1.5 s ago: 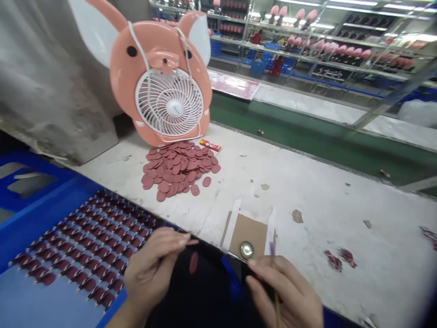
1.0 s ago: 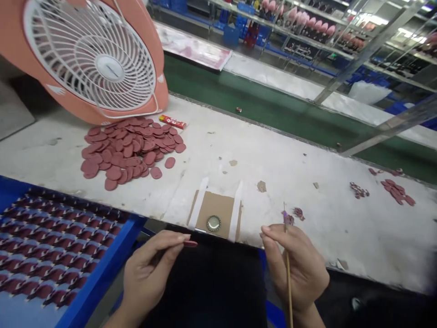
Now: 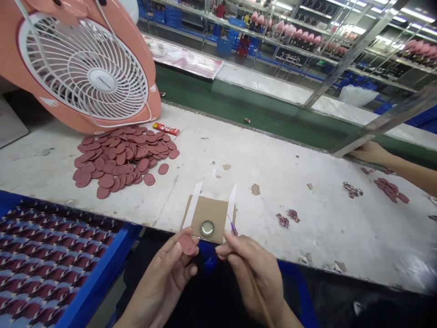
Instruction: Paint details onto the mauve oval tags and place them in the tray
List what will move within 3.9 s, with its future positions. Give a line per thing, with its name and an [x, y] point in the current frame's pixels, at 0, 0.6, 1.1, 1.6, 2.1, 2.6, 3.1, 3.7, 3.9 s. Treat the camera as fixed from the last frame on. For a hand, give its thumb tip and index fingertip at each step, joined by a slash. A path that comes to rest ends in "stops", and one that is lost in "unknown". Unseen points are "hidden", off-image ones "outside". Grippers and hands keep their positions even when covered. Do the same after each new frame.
wooden applicator stick with purple tip: [254, 282] [251, 265] [262, 267] [238, 271] [263, 255] [257, 258] [261, 254] [265, 255] [275, 250]
mauve oval tag: [187, 244] [170, 235] [190, 247] [188, 252] [182, 244] [188, 247] [188, 246] [183, 241] [185, 244]
left hand: [184, 237]/[189, 229] [168, 227]/[178, 218] [190, 243]/[196, 232] [188, 251]/[193, 238] [182, 241]/[188, 230] [188, 244]/[194, 233] [188, 245]/[194, 233] [183, 240]/[188, 228] [184, 243]/[190, 231]
right hand: [232, 258]/[224, 232] [217, 240]/[210, 230] [233, 263]/[215, 254] [210, 264]/[196, 259] [218, 233]/[209, 230] [220, 251]/[203, 250] [221, 245]/[205, 244] [221, 231]/[212, 227] [227, 235]/[215, 232]

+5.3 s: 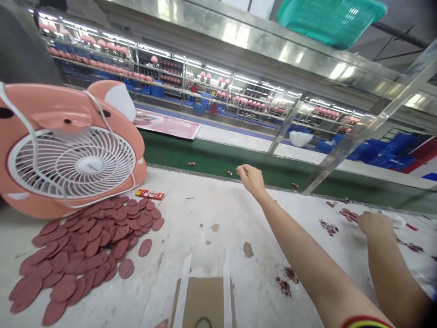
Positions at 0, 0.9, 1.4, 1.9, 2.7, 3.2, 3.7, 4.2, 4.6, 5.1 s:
wooden applicator stick with purple tip: hidden [315, 309] outside outside outside outside outside outside outside outside
small maroon and white figurine: [229, 173] [248, 274] outside outside outside outside outside outside outside outside
right hand: [236, 168]/[237, 168] [247, 266]/[240, 266] outside outside outside outside outside outside outside outside

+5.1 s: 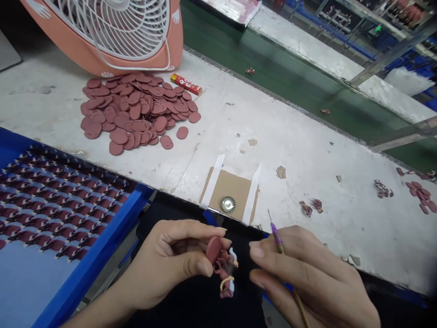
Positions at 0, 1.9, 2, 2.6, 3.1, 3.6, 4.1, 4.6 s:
wooden applicator stick with purple tip: [290, 278] hidden hidden hidden [256, 231] [268, 246] [273, 266] [326, 256]
mauve oval tag: [213, 250] outside outside outside [6, 256] [11, 252] stops
mauve oval tag: hidden hidden hidden hidden hidden [124, 178] [222, 238] [219, 264]
small maroon and white figurine: [227, 272] outside outside outside outside outside stops
left hand: [225, 266]/[223, 234] outside outside [0, 260]/outside [40, 198]/[20, 178] [115, 187]/[125, 182] [220, 238]/[225, 237] [213, 268]/[229, 266]

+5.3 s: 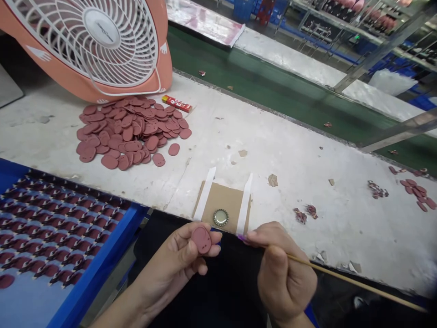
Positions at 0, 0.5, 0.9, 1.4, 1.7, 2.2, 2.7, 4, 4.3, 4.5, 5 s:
wooden applicator stick with purple tip: [331, 272] [286, 297] [282, 296] [314, 263] [307, 284] [298, 293] [291, 243] [346, 128] [348, 141] [351, 162] [363, 238]
mauve oval tag: [201, 241] [209, 247] [207, 246] [196, 233] [202, 240] [203, 246] [201, 238] hidden hidden hidden [206, 242]
small maroon and white figurine: [201, 73] [201, 73] [201, 73] [201, 73] [201, 73] [201, 73] [201, 73] [201, 73] [201, 73] [317, 56] [257, 194]
left hand: [200, 242]/[208, 227] [208, 249]/[217, 233] [206, 249]/[214, 234] [197, 235]/[202, 223] [204, 242]/[210, 229] [205, 249]/[211, 233] [202, 239]/[207, 227] unknown
right hand: [270, 248]/[249, 241] [253, 279]/[231, 269] [255, 279]/[232, 267] [247, 229]/[234, 226] [256, 263]/[235, 254] [242, 263]/[222, 261] [241, 223]/[229, 221] [318, 87]/[303, 98] [293, 83]/[298, 85] [282, 89]/[286, 91] [266, 189]/[256, 191]

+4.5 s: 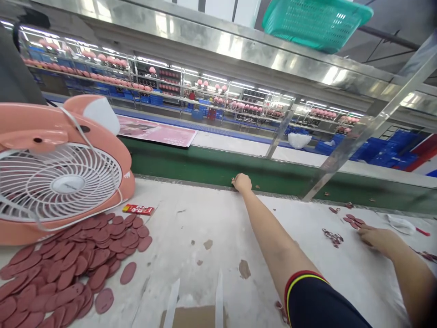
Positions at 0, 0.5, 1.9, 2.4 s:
wooden applicator stick with purple tip: [277, 267] outside hidden outside
small maroon and white figurine: [233, 180] outside outside outside
right hand: [231, 176]/[234, 176] outside outside outside

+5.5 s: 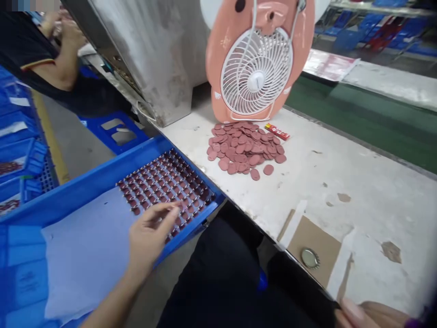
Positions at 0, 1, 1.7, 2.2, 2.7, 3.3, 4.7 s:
wooden applicator stick with purple tip: hidden hidden hidden [385, 321] [353, 322] outside outside
mauve oval tag: hidden hidden hidden [255, 213] [305, 261] [291, 254] [304, 266]
small maroon and white figurine: hidden [134, 218] [143, 216] [143, 216] hidden hidden hidden
left hand: [178, 211]/[176, 209] [143, 218]/[140, 214] [229, 194]/[229, 168] [243, 213]/[259, 218] [308, 264]/[297, 245] [297, 255]/[291, 240] [312, 270]/[307, 255]

